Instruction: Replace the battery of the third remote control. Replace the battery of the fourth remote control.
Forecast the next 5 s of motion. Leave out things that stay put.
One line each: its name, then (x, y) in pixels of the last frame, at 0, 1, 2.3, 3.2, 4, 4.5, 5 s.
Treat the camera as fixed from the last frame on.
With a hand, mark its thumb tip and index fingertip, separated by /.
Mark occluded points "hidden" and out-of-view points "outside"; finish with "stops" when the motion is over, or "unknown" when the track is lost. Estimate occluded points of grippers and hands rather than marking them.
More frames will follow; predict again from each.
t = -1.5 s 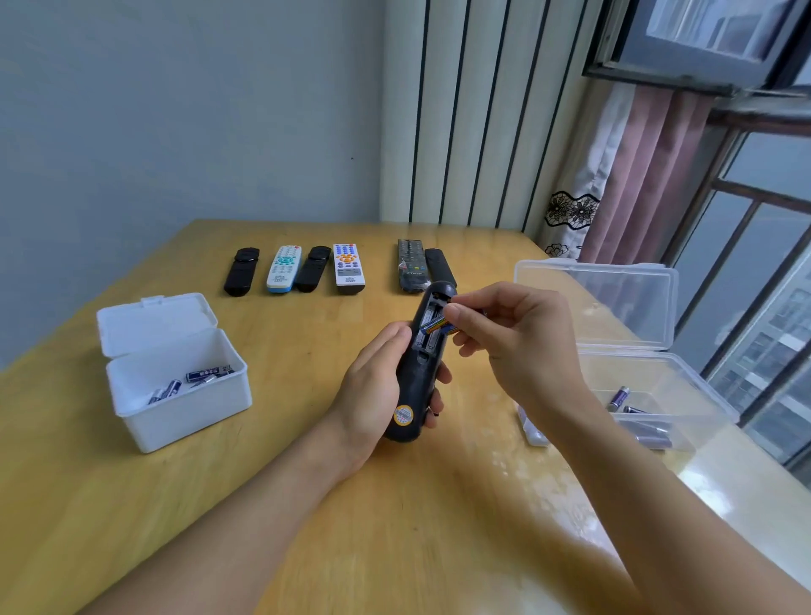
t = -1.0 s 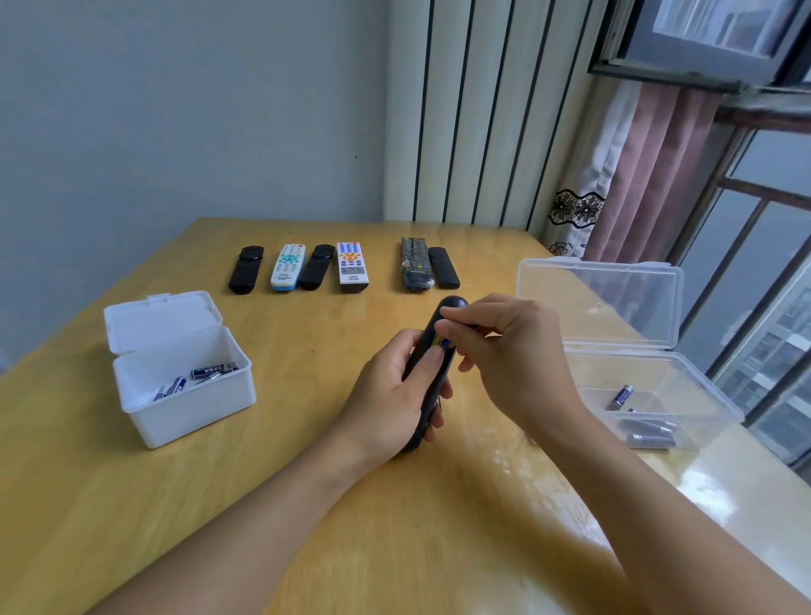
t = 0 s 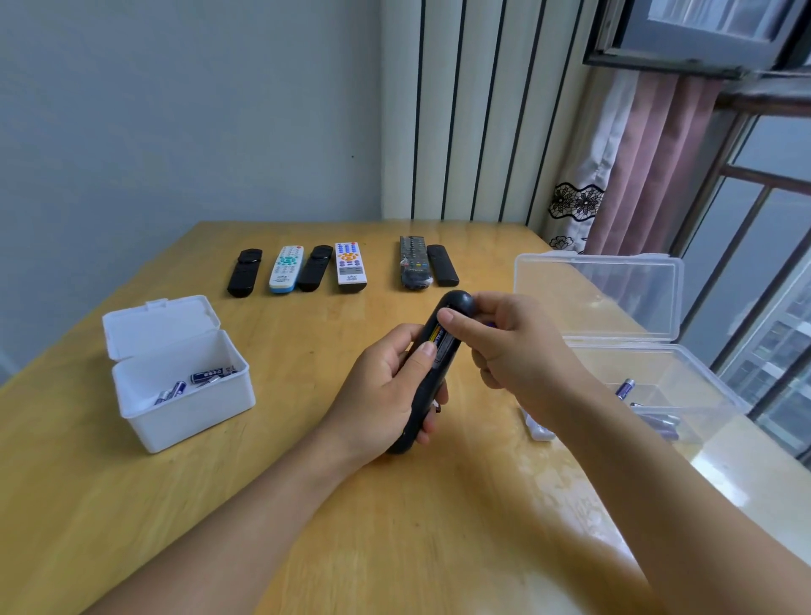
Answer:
small grey-faced remote with black back: (430, 372) (401, 330) (380, 356) (414, 350) (408, 324) (369, 280) (372, 259)
black battery cover with white label: (437, 406) (437, 406) (427, 391) (428, 320) (419, 322) hidden hidden
blue and yellow battery: (436, 335) (403, 310) (377, 318) hidden hidden hidden hidden
blue and yellow battery: hidden (421, 325) (387, 319) hidden hidden hidden hidden
short black battery cover: hidden hidden hidden hidden hidden (382, 272) (422, 259)
left hand: (432, 341)/(451, 346) (408, 326)/(412, 317) (387, 333)/(398, 330) (447, 339)/(437, 322) (421, 342)/(430, 310) (362, 302)/(327, 260) (331, 312)/(333, 300)
right hand: (443, 310)/(442, 323) (425, 340)/(425, 323) (420, 382)/(413, 353) (433, 308)/(434, 312) (433, 297)/(441, 284) (390, 297)/(393, 285) (384, 270)/(381, 269)

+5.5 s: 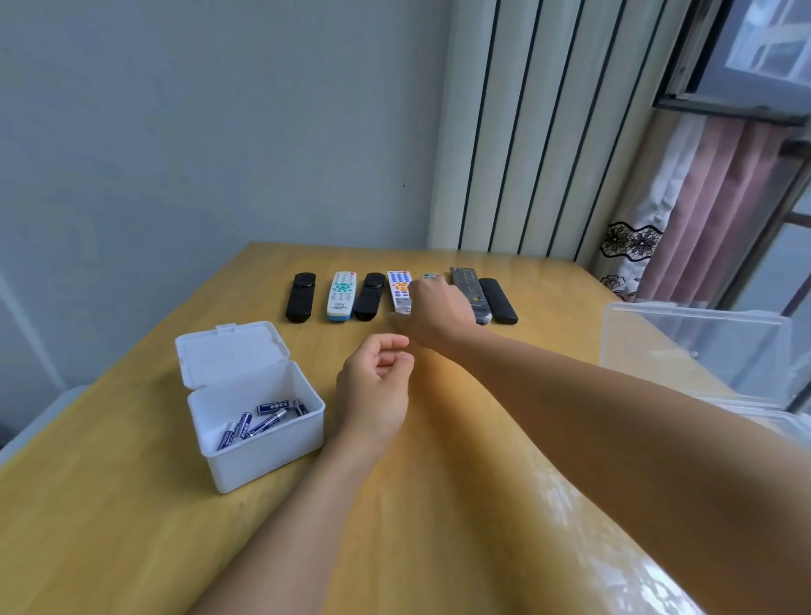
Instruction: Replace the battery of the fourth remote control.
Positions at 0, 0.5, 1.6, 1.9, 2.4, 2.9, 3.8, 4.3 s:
long white-faced remote with colorful buttons and black back: (400, 293) (420, 269) (473, 437) (462, 430) (461, 429) (467, 430) (431, 440) (421, 431)
black and silver battery: hidden hidden hidden (492, 363) (494, 360) (503, 365) (369, 376) hidden
left hand: (404, 353)/(410, 341) (398, 350)/(402, 336) (491, 403)/(504, 402) (487, 383)/(493, 390) (473, 381)/(488, 389) (481, 384)/(493, 382) (435, 386)/(448, 403) (414, 372)/(438, 387)
right hand: (396, 309)/(419, 306) (434, 253)/(446, 275) (493, 394)/(503, 362) (555, 352)/(547, 348) (498, 373)/(502, 344) (488, 384)/(501, 343) (380, 362)/(388, 353) (365, 338)/(359, 334)

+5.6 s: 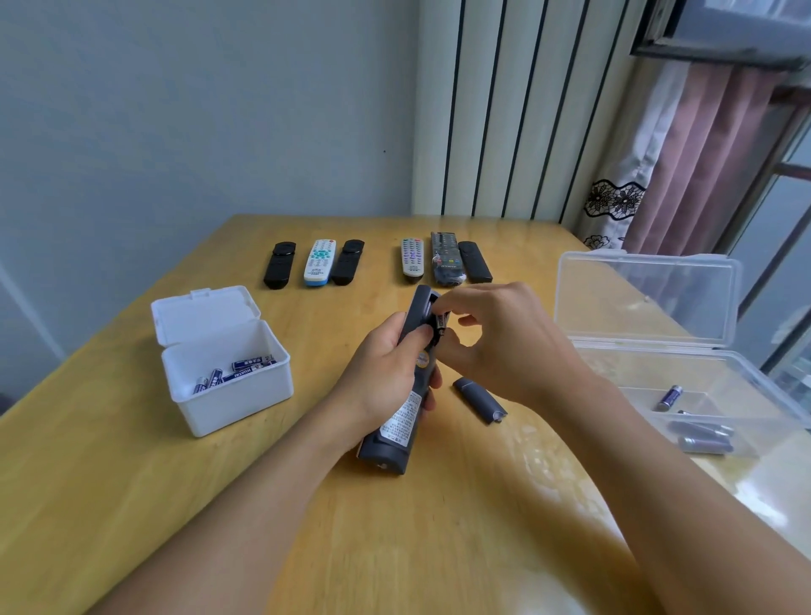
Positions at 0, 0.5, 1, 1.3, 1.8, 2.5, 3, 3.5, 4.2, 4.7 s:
long white-faced remote with colorful buttons and black back: (412, 380) (399, 369) (377, 382) (424, 380) (454, 390) (454, 391) (452, 391) (449, 393) (443, 395) (439, 382)
purple and silver battery: hidden hidden hidden hidden hidden hidden (593, 395) (492, 323) (462, 318) (446, 305)
purple and silver battery: hidden hidden hidden hidden hidden hidden (603, 399) (500, 330) (481, 323) (468, 318)
left hand: (429, 323)/(440, 338) (412, 319)/(420, 329) (372, 348)/(389, 351) (443, 331)/(450, 347) (478, 356)/(483, 351) (479, 355)/(480, 354) (479, 353)/(480, 353) (459, 327)/(493, 367) (466, 327)/(471, 351) (447, 320)/(458, 340)
right hand: (438, 333)/(432, 324) (430, 320)/(415, 307) (299, 319)/(272, 323) (592, 318)/(576, 324) (616, 407)/(624, 400) (591, 411)/(575, 408) (593, 393)/(591, 382) (503, 311)/(517, 311) (474, 318)/(468, 315) (491, 322)/(484, 309)

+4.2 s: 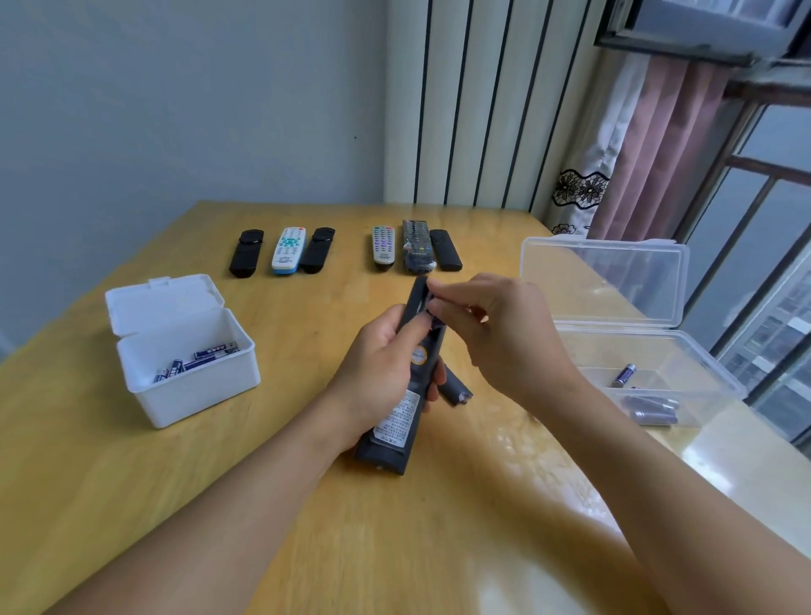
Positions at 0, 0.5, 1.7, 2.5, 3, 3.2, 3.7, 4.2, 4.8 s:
long white-faced remote with colorful buttons and black back: (409, 378) (406, 366) (392, 354) (381, 365) (386, 372) (399, 383) (404, 387) (405, 392) (381, 367)
short black battery cover: (454, 387) (454, 387) (454, 387) (453, 392) (452, 312) (455, 298) (443, 321) (436, 327) (421, 304)
purple and silver battery: (427, 302) (412, 290) (395, 281) (393, 301) (408, 306) (425, 330) hidden hidden hidden
purple and silver battery: (446, 307) (433, 302) (405, 282) (402, 303) (417, 310) (434, 335) hidden hidden hidden
left hand: (432, 311)/(436, 334) (413, 304)/(425, 324) (411, 295)/(418, 302) (390, 306)/(410, 329) (403, 309)/(422, 337) (419, 311)/(444, 354) (426, 317)/(447, 357) (426, 314)/(444, 358) (386, 292)/(411, 325)
right hand: (439, 302)/(433, 300) (455, 306)/(449, 292) (453, 290)/(442, 276) (435, 380)/(438, 349) (456, 305)/(445, 286) (466, 291)/(456, 268) (449, 311)/(445, 291) (433, 325)/(441, 295) (425, 295)/(414, 291)

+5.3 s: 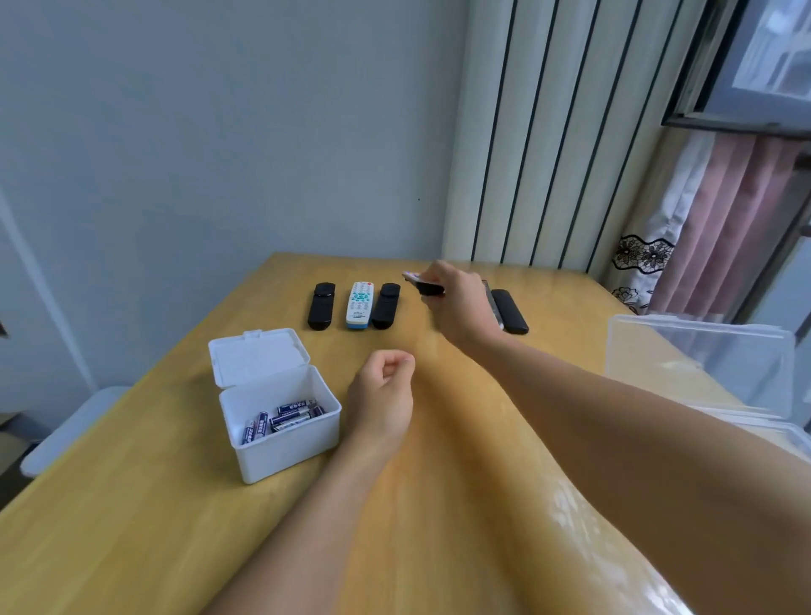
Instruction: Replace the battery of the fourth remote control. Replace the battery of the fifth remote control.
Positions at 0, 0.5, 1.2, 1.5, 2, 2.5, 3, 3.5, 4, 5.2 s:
long white-faced remote with colorful buttons and black back: (427, 284) (415, 301) stops
slim rounded black remote: (385, 306) (385, 306) (385, 306) (384, 304) (385, 309) (456, 360) (522, 395) (469, 395) (494, 413) (488, 396)
long curved black battery cover: hidden hidden hidden hidden hidden (484, 342) (539, 373) (541, 438) (526, 493) (526, 493)
dark purple battery: hidden hidden hidden hidden hidden hidden hidden (478, 353) (513, 366) (501, 364)
dark purple battery: hidden hidden hidden hidden hidden hidden hidden (489, 357) (524, 369) hidden
left hand: (407, 355)/(413, 357) (412, 356)/(416, 360) (395, 354)/(403, 353) (391, 351)/(401, 351) (391, 351)/(401, 352) (438, 334)/(486, 358) (521, 401)/(535, 403) (467, 369)/(486, 381) (504, 383)/(522, 372) (499, 383)/(506, 383)
right hand: (434, 294)/(430, 288) (417, 326)/(418, 318) (392, 331)/(384, 320) (372, 332)/(371, 310) (396, 314)/(392, 318) (503, 334)/(485, 323) (512, 393)/(537, 349) (540, 378)/(535, 393) (514, 381)/(516, 346) (513, 350)/(509, 356)

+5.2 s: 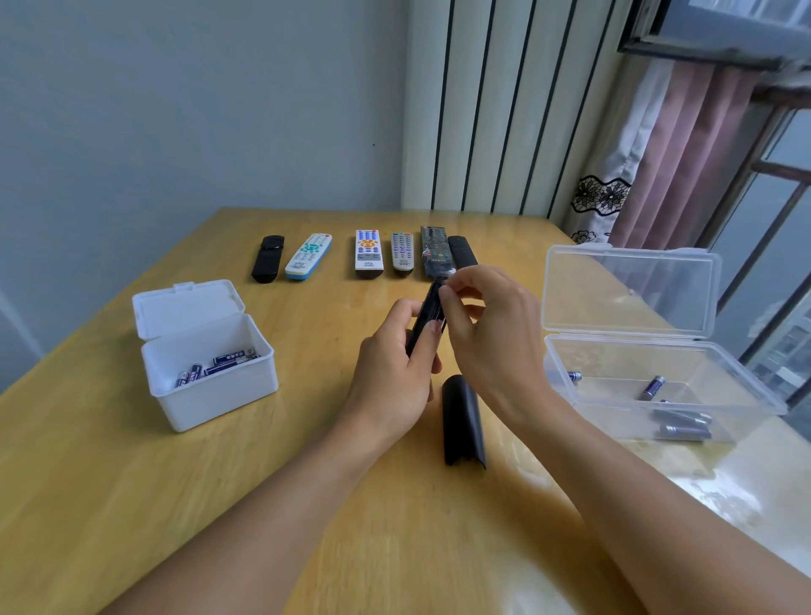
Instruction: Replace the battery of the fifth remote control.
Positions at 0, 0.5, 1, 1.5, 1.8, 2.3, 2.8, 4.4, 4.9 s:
slim rounded black remote: (426, 332) (416, 353) (390, 346) (378, 339) (390, 350) (411, 348) (410, 358) (365, 353) (416, 355)
dark purple battery: (437, 299) (434, 312) (405, 299) (227, 357) hidden hidden hidden hidden hidden
dark purple battery: hidden hidden hidden (396, 305) (411, 307) (433, 317) (438, 336) (218, 352) hidden
left hand: (434, 317)/(442, 318) (429, 318)/(432, 321) (402, 300)/(403, 312) (367, 353)/(365, 345) (401, 331)/(414, 332) (419, 343)/(441, 325) (419, 354)/(441, 348) (341, 374)/(337, 344) (428, 321)/(444, 331)
right hand: (448, 284)/(443, 290) (443, 292)/(446, 298) (412, 293)/(416, 288) (215, 320)/(235, 324) (434, 296)/(434, 259) (425, 330)/(436, 291) (425, 346)/(441, 328) (213, 318)/(233, 325) (582, 324)/(580, 332)

